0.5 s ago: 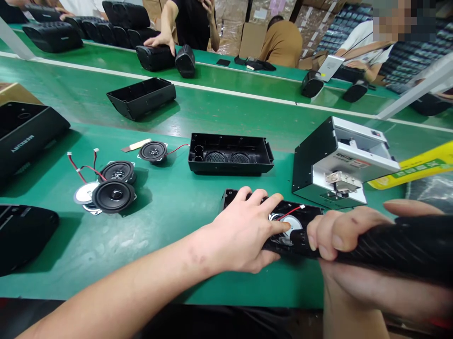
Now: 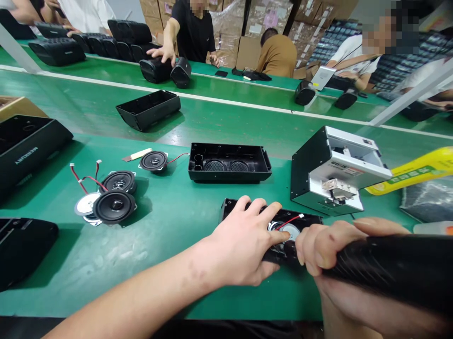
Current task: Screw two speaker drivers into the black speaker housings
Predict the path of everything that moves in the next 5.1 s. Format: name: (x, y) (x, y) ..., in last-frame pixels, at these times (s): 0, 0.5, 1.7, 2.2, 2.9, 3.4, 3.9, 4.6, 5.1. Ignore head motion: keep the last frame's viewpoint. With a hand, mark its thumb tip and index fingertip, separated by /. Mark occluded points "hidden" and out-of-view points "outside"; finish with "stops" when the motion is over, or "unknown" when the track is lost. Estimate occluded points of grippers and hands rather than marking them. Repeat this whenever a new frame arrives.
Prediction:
black electric screwdriver: outside outside hidden (379, 251) (372, 246) (381, 256) outside outside (421, 228)
left hand: (280, 266)/(285, 238) (243, 254)/(264, 224) (248, 257)/(259, 230) (250, 260)/(259, 232) (254, 264)/(258, 232) (251, 263)/(259, 230) (246, 258)/(256, 226) (230, 250)/(252, 223) (240, 260)/(255, 229)

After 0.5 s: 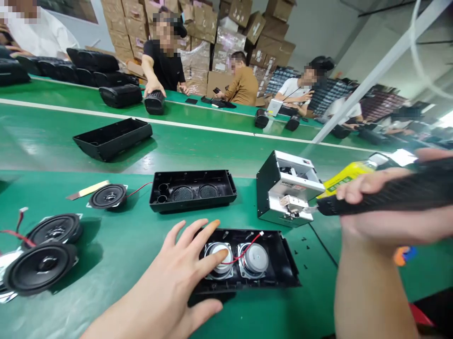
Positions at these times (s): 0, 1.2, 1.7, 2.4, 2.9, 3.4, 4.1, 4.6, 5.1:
black electric screwdriver: (389, 195) hidden (317, 270) (298, 276) (311, 280) (411, 192) (398, 211) (338, 244) (278, 276)
left hand: (212, 296)/(230, 255) (216, 299)/(226, 263) (218, 302)/(226, 265) (222, 307)/(226, 265) (219, 306)/(227, 263) (217, 299)/(224, 258) (199, 293)/(219, 257) (208, 305)/(222, 262) (212, 307)/(220, 265)

